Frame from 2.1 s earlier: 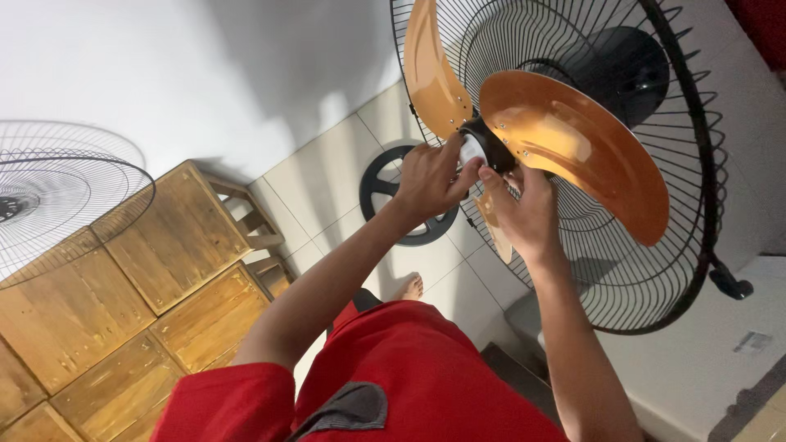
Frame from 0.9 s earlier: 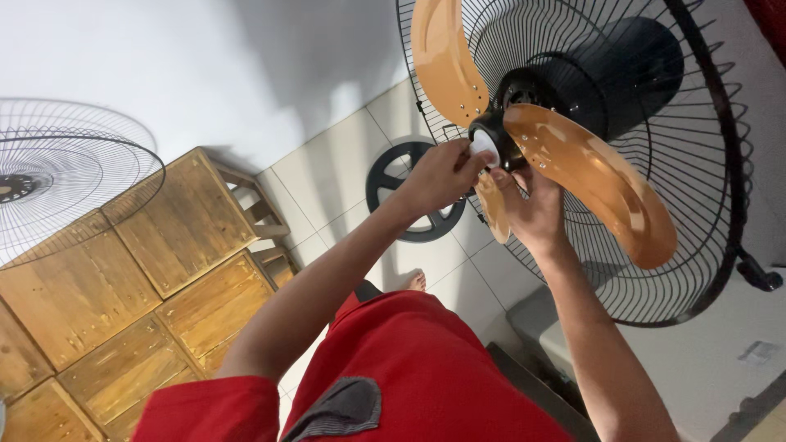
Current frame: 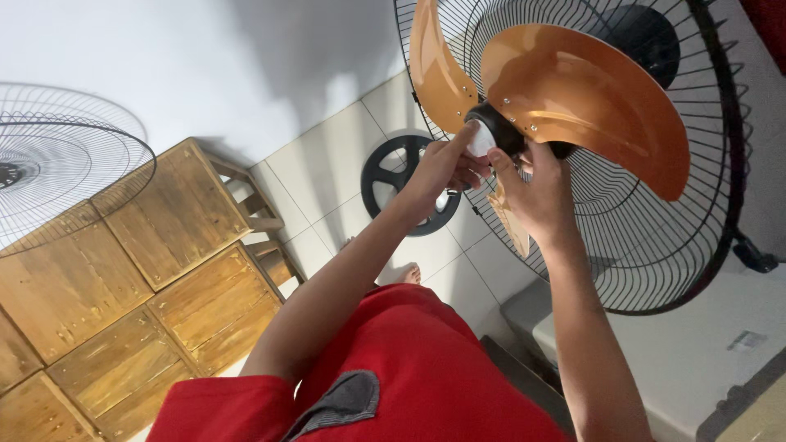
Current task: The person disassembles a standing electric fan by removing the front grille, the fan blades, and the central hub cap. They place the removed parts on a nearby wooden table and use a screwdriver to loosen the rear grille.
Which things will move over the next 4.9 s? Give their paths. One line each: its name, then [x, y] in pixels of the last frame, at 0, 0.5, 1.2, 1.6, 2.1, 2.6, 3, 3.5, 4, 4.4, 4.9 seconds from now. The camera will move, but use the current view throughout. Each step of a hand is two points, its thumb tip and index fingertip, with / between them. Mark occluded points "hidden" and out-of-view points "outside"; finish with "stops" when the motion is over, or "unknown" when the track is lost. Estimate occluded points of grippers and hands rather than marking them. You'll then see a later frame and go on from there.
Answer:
left hand: [470, 124]/[484, 165] [474, 130]/[482, 161] [487, 158]/[460, 117] [480, 154]/[467, 129] [477, 158]/[473, 129] [476, 139]/[462, 141] [480, 150]/[466, 130] [477, 158]/[468, 128] [477, 159]/[471, 132] stops
right hand: [491, 155]/[504, 136] [509, 227]/[521, 214] [489, 272]/[503, 261] [494, 183]/[511, 158] [402, 216]/[400, 171] [426, 233]/[415, 216] [445, 231]/[433, 216] [448, 233]/[438, 221] [456, 229]/[452, 208] [489, 199]/[498, 178] [544, 214]/[577, 181]

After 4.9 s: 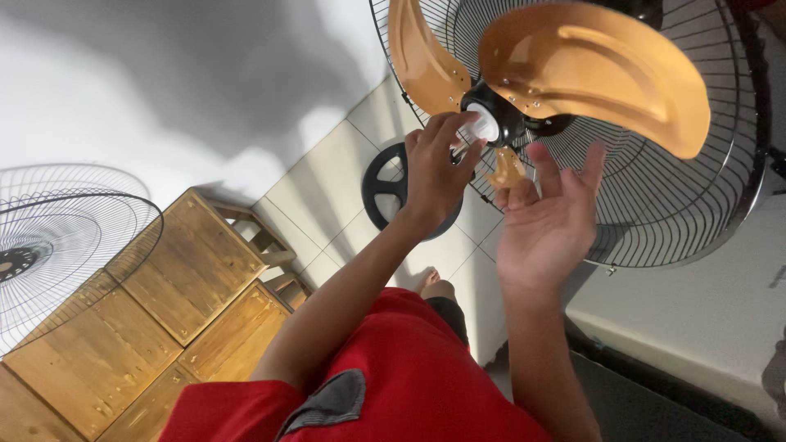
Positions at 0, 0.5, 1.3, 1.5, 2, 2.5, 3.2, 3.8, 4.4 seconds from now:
right hand: [572, 178]/[595, 139] [398, 175]/[430, 129] [286, 142]/[291, 78] [387, 201]/[371, 177] [464, 227]/[449, 216] [470, 225]/[457, 213] [484, 219]/[491, 191] [513, 213]/[527, 174] [539, 203]/[543, 189]

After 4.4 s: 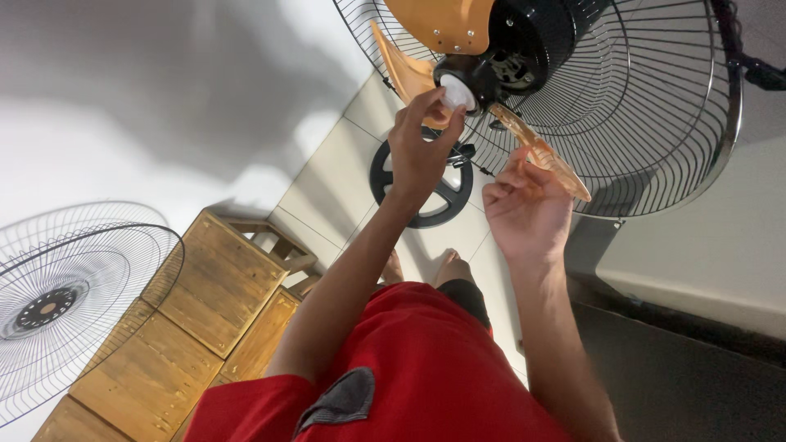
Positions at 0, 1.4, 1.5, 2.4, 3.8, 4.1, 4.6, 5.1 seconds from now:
left hand: [462, 113]/[443, 90] [460, 114]/[443, 91] [458, 114]/[442, 90] [459, 116]/[445, 94] [456, 90]/[440, 95] [467, 104]/[437, 91] [464, 101]/[436, 92] [453, 98]/[439, 102]
right hand: [531, 165]/[533, 150] [427, 199]/[410, 181] [432, 195]/[415, 179] [458, 186]/[444, 171] [454, 188]/[442, 177] stops

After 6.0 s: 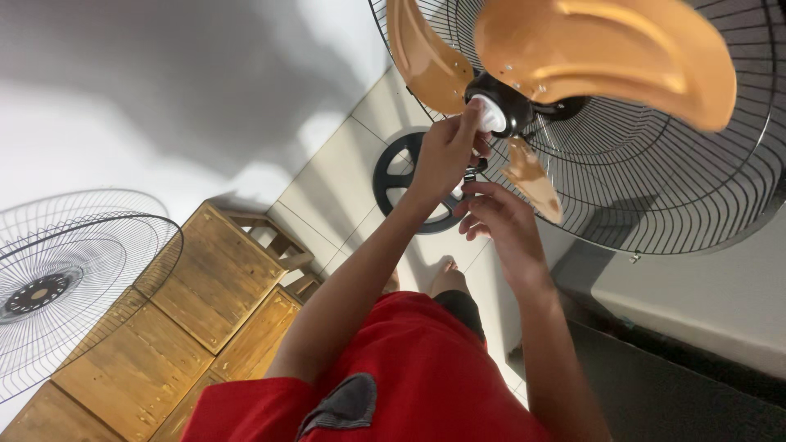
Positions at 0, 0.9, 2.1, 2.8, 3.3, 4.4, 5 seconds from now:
white plastic hub cap: [489, 114] [467, 118] [362, 311] outside outside [177, 344] [115, 354]
orange three-blade fan propeller: [501, 104] [491, 82] stops
left hand: [479, 98]/[488, 135] [473, 136]/[452, 109] [337, 335]/[364, 294] outside outside outside outside
right hand: [473, 203]/[461, 190] [495, 176]/[507, 142] [380, 358]/[359, 308] outside outside [166, 364]/[169, 342] [119, 363]/[104, 360]

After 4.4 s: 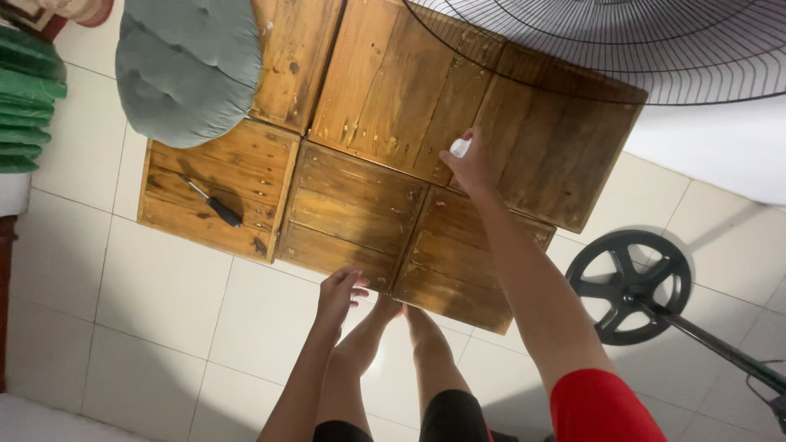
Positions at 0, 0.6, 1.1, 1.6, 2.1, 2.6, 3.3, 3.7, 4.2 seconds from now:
white plastic hub cap: [461, 147] [417, 68] [423, 44] stops
black-handled screwdriver: [216, 205] [216, 205] [216, 205] [216, 205] [216, 205] [216, 205] [216, 205] [236, 204] [419, 195]
round gray-green cushion: [188, 66] [188, 66] [188, 66] [188, 66] [188, 66] [188, 66] [188, 66] [192, 58] [196, 103]
left hand: [355, 273]/[362, 270] [343, 270]/[350, 264] [341, 282]/[348, 274] [428, 330]/[437, 329] [559, 434]/[559, 430] outside [219, 242]/[212, 230] [220, 148]/[199, 101] [230, 194]/[219, 160]
right hand: [440, 151]/[464, 138] [410, 80]/[418, 65] [425, 163]/[422, 151] [599, 427]/[598, 413] outside outside [252, 255]/[274, 212] [248, 222]/[254, 206] [419, 219]/[433, 212]

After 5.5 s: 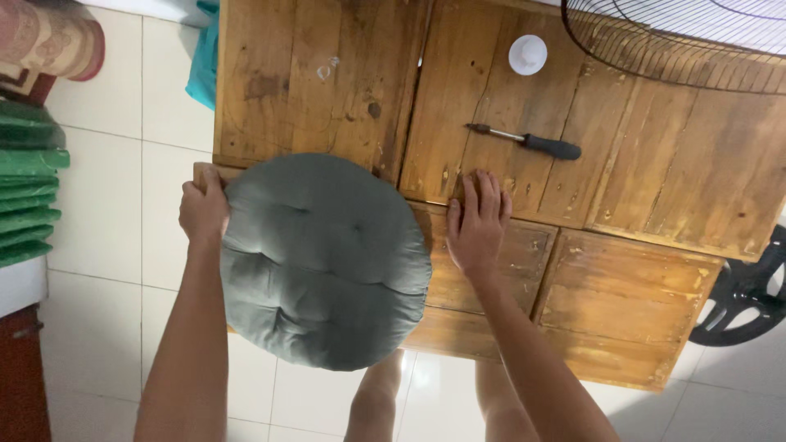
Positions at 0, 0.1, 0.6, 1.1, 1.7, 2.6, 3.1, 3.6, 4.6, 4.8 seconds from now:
black-handled screwdriver: [528, 141] [528, 141] [528, 141] [537, 142] [688, 198] [534, 173] [540, 176] stops
round gray-green cushion: [324, 260] [324, 260] [324, 260] [342, 277] [394, 297] [403, 309] [423, 327] stops
left hand: [207, 168]/[204, 188] [209, 169]/[203, 187] [220, 169]/[200, 179] [396, 267]/[338, 244] [486, 316]/[451, 292] [487, 369]/[470, 336] outside/[532, 419] outside unknown
right hand: [455, 199]/[468, 175] [456, 200]/[468, 176] [487, 255]/[503, 231] [569, 197]/[602, 163] [717, 224]/[738, 208] [559, 200]/[564, 173] outside/[666, 438] outside unknown

